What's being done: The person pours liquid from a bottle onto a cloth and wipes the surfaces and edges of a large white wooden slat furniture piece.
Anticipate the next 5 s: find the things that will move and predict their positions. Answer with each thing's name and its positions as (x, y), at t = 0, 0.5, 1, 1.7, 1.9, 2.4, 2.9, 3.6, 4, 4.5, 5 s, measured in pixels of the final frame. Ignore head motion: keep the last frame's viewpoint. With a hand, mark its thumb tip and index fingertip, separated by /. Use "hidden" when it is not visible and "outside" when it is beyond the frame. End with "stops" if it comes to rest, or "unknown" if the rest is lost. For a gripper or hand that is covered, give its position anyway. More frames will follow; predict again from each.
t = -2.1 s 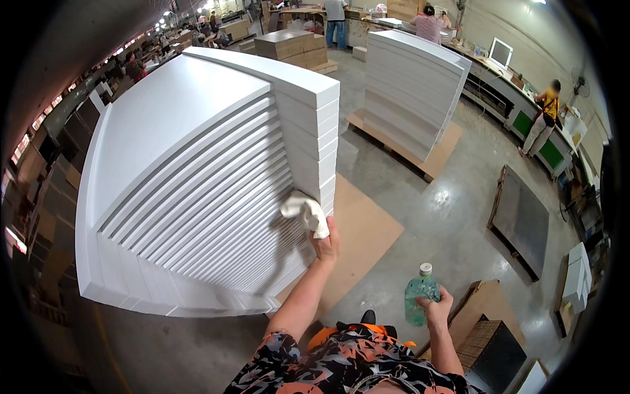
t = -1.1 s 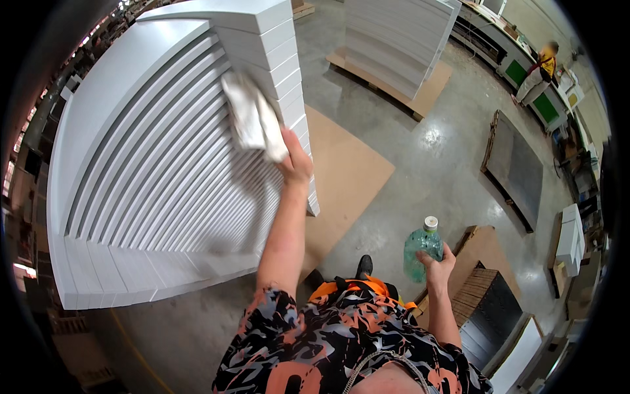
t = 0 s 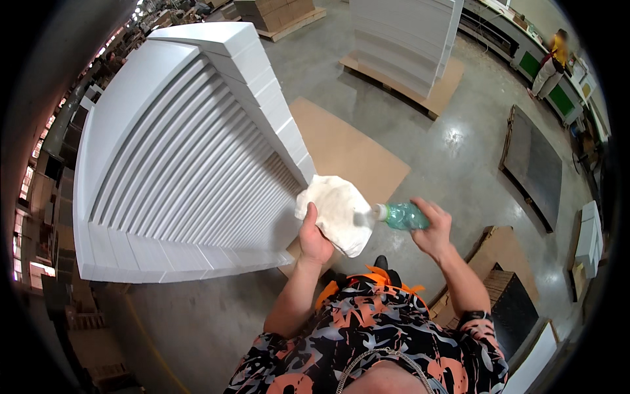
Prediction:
white cloth: (337, 212) (384, 227) (358, 218) (254, 157) (251, 78) (227, 62) (257, 107) (240, 76) (301, 159) (264, 127) (227, 51)
green plastic bottle: (406, 216) (423, 168) (408, 152) (414, 172) (428, 188) (439, 178) (449, 177) (449, 181) (447, 184) (445, 187) (446, 182)
left hand: (308, 202)/(327, 189) (341, 211)/(363, 193) (314, 206)/(339, 188) (282, 170)/(261, 147) (289, 111)/(273, 95) (271, 85)/(258, 81) (278, 133)/(266, 113) (266, 110)/(251, 92) (313, 156)/(310, 146) (289, 148)/(278, 132) (259, 87)/(246, 64)
right hand: (416, 224)/(414, 200) (427, 175)/(409, 159) (407, 159)/(392, 141) (419, 180)/(414, 158) (431, 193)/(429, 172) (440, 183)/(441, 164) (450, 183)/(451, 166) (448, 186)/(449, 170) (446, 188)/(448, 172) (446, 192)/(446, 175) (446, 186)/(446, 170)

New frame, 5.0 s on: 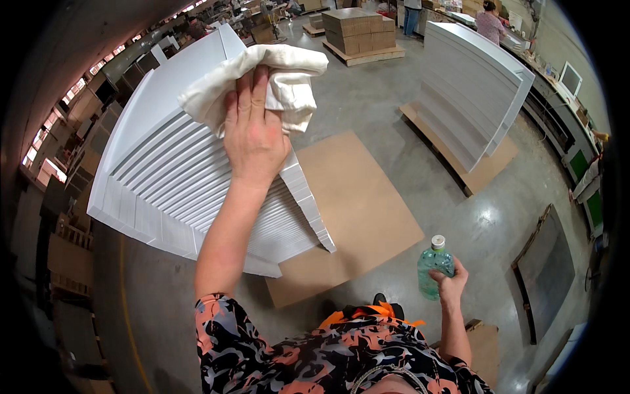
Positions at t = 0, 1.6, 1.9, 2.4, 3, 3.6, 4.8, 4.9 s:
white cloth: (258, 84) (307, 286) (308, 300) (326, 307) (332, 283) (330, 301) (338, 310) (339, 310)
green plastic bottle: (435, 269) (281, 299) (283, 310) (305, 319) (317, 296) (335, 316) (357, 315) (360, 314)
yellow plastic stool: hidden (349, 337) (349, 337) (344, 354) (343, 325) hidden hidden hidden
left hand: (278, 126)/(272, 100) (291, 284)/(306, 287) (292, 293)/(303, 296) (296, 302)/(305, 304) (318, 283)/(324, 289) (327, 305)/(338, 304) (331, 306)/(341, 299) (331, 305)/(341, 299)
right hand: (433, 273)/(441, 257) (297, 309)/(300, 290) (324, 336)/(327, 328) (327, 359)/(327, 359) (343, 331)/(343, 328) (330, 327)/(337, 313) (367, 321)/(367, 310) (370, 320)/(369, 308)

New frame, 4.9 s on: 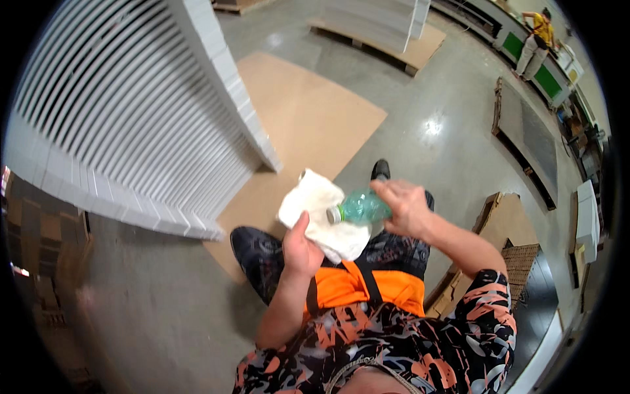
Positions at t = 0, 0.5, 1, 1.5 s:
white cloth: (322, 217) (325, 216) (315, 208) (306, 200)
green plastic bottle: (364, 208) (373, 161) (368, 148) (363, 175)
right hand: (387, 212)/(375, 184) (375, 171)/(359, 152) (367, 160)/(349, 142) (383, 178)/(368, 154)

